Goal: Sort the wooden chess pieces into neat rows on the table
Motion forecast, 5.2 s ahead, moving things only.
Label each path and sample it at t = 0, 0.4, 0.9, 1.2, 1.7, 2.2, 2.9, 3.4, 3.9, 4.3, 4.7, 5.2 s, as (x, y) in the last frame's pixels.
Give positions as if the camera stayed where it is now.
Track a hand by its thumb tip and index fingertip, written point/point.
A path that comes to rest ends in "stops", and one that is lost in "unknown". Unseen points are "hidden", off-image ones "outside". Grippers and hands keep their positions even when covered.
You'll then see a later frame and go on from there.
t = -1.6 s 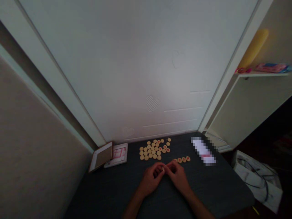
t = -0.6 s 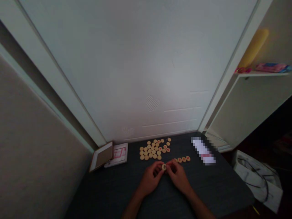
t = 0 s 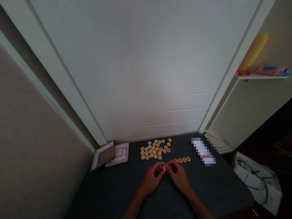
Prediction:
round wooden chess piece with dark character: (164, 167) (165, 166) (168, 168) (171, 162) stops
round wooden chess piece with red character: (169, 150) (169, 150) (169, 150) (169, 150) (169, 150) (169, 150) (168, 151) (162, 166) stops
right hand: (166, 166)/(166, 167) (169, 170)/(164, 165) (170, 174)/(167, 170) (174, 167)/(171, 164) (174, 166)/(171, 164) (173, 161)/(172, 158) (169, 154)/(168, 152) (164, 172)/(163, 169) (165, 171)/(164, 168) (164, 170)/(163, 166) stops

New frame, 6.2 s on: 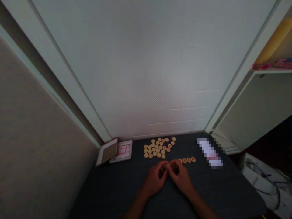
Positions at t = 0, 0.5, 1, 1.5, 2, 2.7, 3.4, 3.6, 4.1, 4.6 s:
round wooden chess piece with red character: (167, 166) (168, 165) (168, 165) (167, 164) (165, 165) (164, 164) (166, 165) (166, 167) (165, 174) (164, 174)
left hand: (168, 170)/(170, 164) (168, 167)/(169, 162) (168, 169)/(170, 163) (168, 167)/(169, 162) (168, 166)/(167, 164) (167, 165)/(167, 162) (167, 165)/(168, 162) (167, 167)/(169, 164) (165, 179)/(167, 172) (165, 177)/(166, 171)
right hand: (168, 166)/(168, 166) (170, 164)/(169, 165) (169, 165)/(169, 165) (170, 166)/(168, 164) (167, 171)/(165, 166) (167, 170)/(165, 163) (166, 168)/(166, 164) (168, 170)/(166, 166) (165, 176)/(165, 175) (166, 173)/(165, 173)

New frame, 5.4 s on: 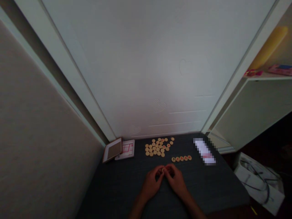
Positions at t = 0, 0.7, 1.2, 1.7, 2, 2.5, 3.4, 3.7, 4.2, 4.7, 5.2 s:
round wooden chess piece with red character: (163, 170) (164, 171) (165, 171) (170, 171) (169, 161) stops
round wooden chess piece with red character: (162, 140) (162, 140) (162, 140) (162, 140) (162, 140) (162, 140) (162, 140) (162, 139) (162, 140) (161, 171) (163, 174)
left hand: (164, 173)/(165, 168) (164, 174)/(166, 169) (165, 175)/(167, 169) (171, 173)/(173, 169) (170, 164)/(171, 160) (169, 163)/(170, 158) (163, 149)/(165, 146) (163, 140)/(164, 140) (164, 142)/(165, 141) (163, 171)/(163, 168) (163, 173)/(165, 170)
right hand: (165, 170)/(164, 169) (166, 170)/(165, 171) (166, 170)/(166, 171) (174, 171)/(172, 173) (181, 169)/(178, 164) (177, 169)/(173, 161) (178, 168)/(176, 161) (180, 167)/(177, 162) (181, 167)/(178, 163) (169, 173)/(167, 170) (165, 179)/(162, 172)

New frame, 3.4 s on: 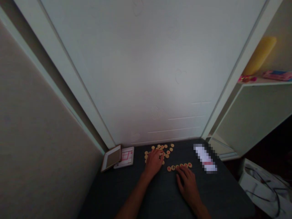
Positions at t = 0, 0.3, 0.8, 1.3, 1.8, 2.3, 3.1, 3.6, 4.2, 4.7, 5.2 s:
round wooden chess piece with red character: (162, 147) (162, 146) (161, 147) (161, 180) (163, 183) (163, 181) (164, 183) (164, 183) (164, 183) (162, 184) (161, 184)
left hand: (163, 156)/(164, 153) (163, 147)/(163, 147) (164, 149)/(164, 148) (162, 180)/(163, 177) (162, 183)/(165, 179) (163, 185)/(164, 177) (164, 186)/(165, 181) (164, 187)/(166, 183) (164, 184)/(164, 185) stops
right hand: (178, 177)/(176, 169) (180, 176)/(177, 170) (181, 175)/(178, 171) (169, 182)/(166, 179) (164, 189)/(162, 181) (165, 185)/(163, 178) (165, 185)/(164, 181) (165, 184)/(165, 185) (165, 186)/(164, 184) (163, 189)/(161, 182) (163, 192)/(160, 183)

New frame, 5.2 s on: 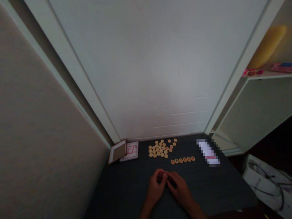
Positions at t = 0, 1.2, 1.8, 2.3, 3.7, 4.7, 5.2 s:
round wooden chess piece with red character: (166, 175) (166, 174) (167, 165) (167, 165) (168, 163) stops
round wooden chess piece with dark character: (176, 141) (176, 141) (176, 141) (176, 141) (176, 141) (172, 170) (166, 174)
left hand: (167, 174)/(167, 175) (169, 174)/(168, 175) (169, 166)/(168, 167) (168, 168)/(168, 167) (165, 175)/(167, 176) (165, 176)/(167, 175) (165, 177)/(167, 174)
right hand: (168, 182)/(165, 174) (169, 180)/(166, 173) (183, 179)/(181, 174) (183, 179)/(180, 175) (182, 146)/(178, 143) (174, 170)/(170, 167) (169, 176)/(165, 173)

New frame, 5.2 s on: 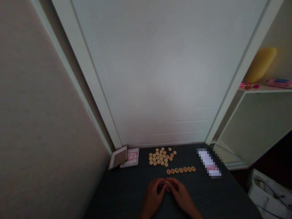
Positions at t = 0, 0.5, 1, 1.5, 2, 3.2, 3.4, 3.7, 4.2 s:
right hand: (169, 184)/(165, 181) (169, 184)/(166, 182) (167, 184)/(167, 183) (169, 183)/(168, 185) (167, 185)/(168, 185) (167, 188)/(167, 184) (166, 188)/(166, 185) (167, 190)/(165, 185) (168, 190)/(166, 184)

